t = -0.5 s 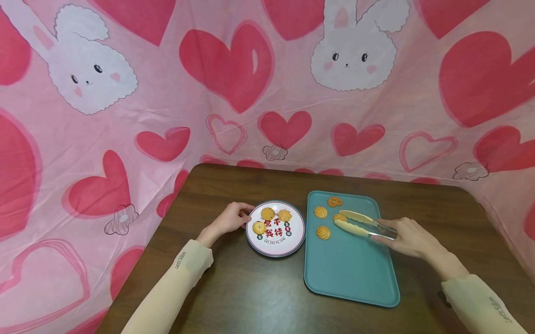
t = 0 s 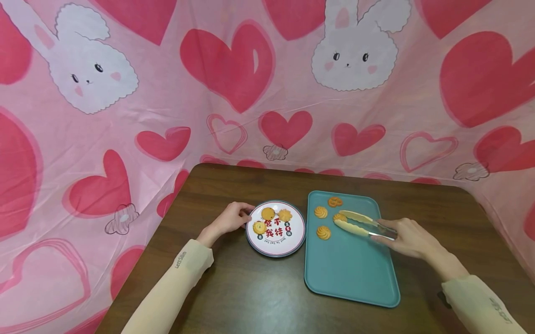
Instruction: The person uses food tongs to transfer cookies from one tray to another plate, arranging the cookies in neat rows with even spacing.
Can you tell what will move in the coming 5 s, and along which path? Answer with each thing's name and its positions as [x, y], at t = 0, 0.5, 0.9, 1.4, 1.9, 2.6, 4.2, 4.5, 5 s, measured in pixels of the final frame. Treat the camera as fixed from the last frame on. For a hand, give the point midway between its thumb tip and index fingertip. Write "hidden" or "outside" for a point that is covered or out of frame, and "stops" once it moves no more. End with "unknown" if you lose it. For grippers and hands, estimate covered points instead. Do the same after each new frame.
yellow-tipped food tongs: [372, 228] [372, 226] [367, 223] [349, 221] [329, 223] [309, 226] [306, 231] [307, 227] [326, 216]
round ridged cookie: [340, 219] [340, 217] [334, 214] [315, 214] [296, 219] [279, 224] [277, 229] stops
right hand: [377, 233] [377, 231] [372, 228] [353, 227] [334, 228] [313, 231] [308, 233] [310, 231] [328, 220]

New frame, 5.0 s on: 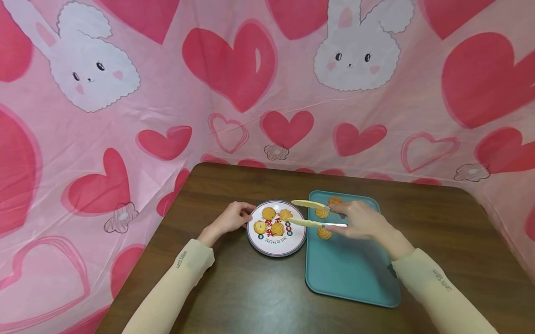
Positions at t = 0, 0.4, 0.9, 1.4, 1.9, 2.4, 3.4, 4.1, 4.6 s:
yellow-tipped food tongs: [327, 216] [343, 210] [356, 209] [364, 211] [364, 212] [364, 212] [363, 212] [365, 210] [353, 213]
pretzel-shaped cookie: [336, 201] [336, 201] [336, 201] [336, 201] [336, 201] [336, 201] [336, 202] [337, 200] [322, 204]
right hand: [328, 221] [343, 213] [358, 211] [368, 212] [370, 214] [368, 213] [367, 215] [371, 214] [356, 217]

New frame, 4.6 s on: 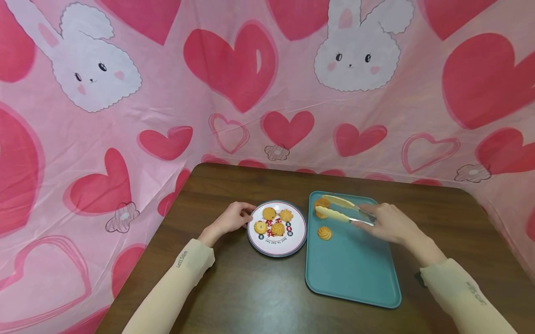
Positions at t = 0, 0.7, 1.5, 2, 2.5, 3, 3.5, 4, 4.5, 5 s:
yellow-tipped food tongs: [354, 213] [337, 223] [326, 230] [325, 228] [323, 227] [323, 227] [324, 227] [337, 217] [350, 214] [351, 217]
pretzel-shaped cookie: [323, 204] [303, 216] [296, 225] stops
right hand: [357, 217] [339, 228] [329, 234] [328, 234] [326, 234] [327, 233] [327, 232] [338, 221] [352, 218] [353, 221]

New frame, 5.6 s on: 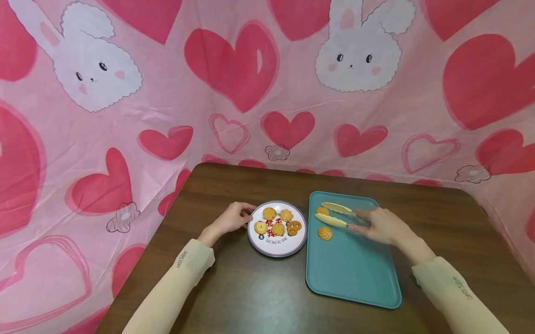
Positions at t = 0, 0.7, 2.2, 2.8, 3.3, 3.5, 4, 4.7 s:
yellow-tipped food tongs: [351, 219] [351, 219] [338, 218] [309, 232] [298, 240] stops
round swirl cookie: [322, 212] [322, 212] [305, 211] [279, 230] [266, 239] stops
right hand: [354, 223] [354, 223] [342, 224] [312, 236] [299, 244] stops

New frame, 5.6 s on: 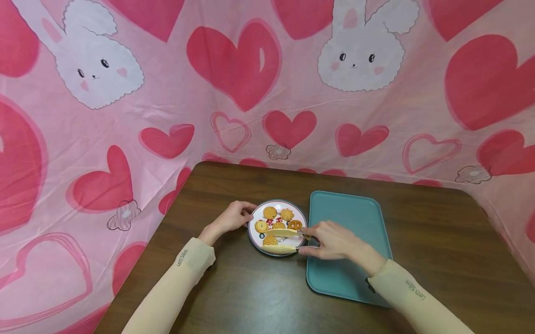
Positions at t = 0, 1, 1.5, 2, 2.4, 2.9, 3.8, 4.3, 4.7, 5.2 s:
yellow-tipped food tongs: [300, 242] [330, 226] [348, 232] [356, 239] [358, 240] [358, 240] [355, 236] [343, 234] [328, 236] [321, 241]
round swirl cookie: [325, 232] [325, 232] [325, 232] [325, 232] [325, 232] [326, 232] [322, 227] [308, 229] [294, 233] [289, 240]
right hand: [300, 245] [330, 231] [351, 237] [359, 243] [361, 244] [362, 245] [360, 241] [345, 241] [329, 241] [322, 246]

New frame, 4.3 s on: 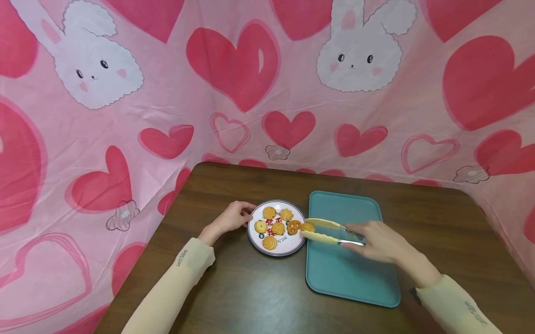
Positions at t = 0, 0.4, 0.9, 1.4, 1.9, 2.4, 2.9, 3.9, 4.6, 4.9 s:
yellow-tipped food tongs: [342, 234] [327, 236] [320, 240] [318, 240] [318, 240] [318, 240] [318, 239] [365, 208] [416, 219] [423, 231]
round swirl cookie: [308, 229] [293, 233] [288, 240] stops
right hand: [344, 240] [328, 241] [321, 246] [319, 247] [319, 247] [318, 245] [318, 244] [368, 212] [420, 221] [429, 234]

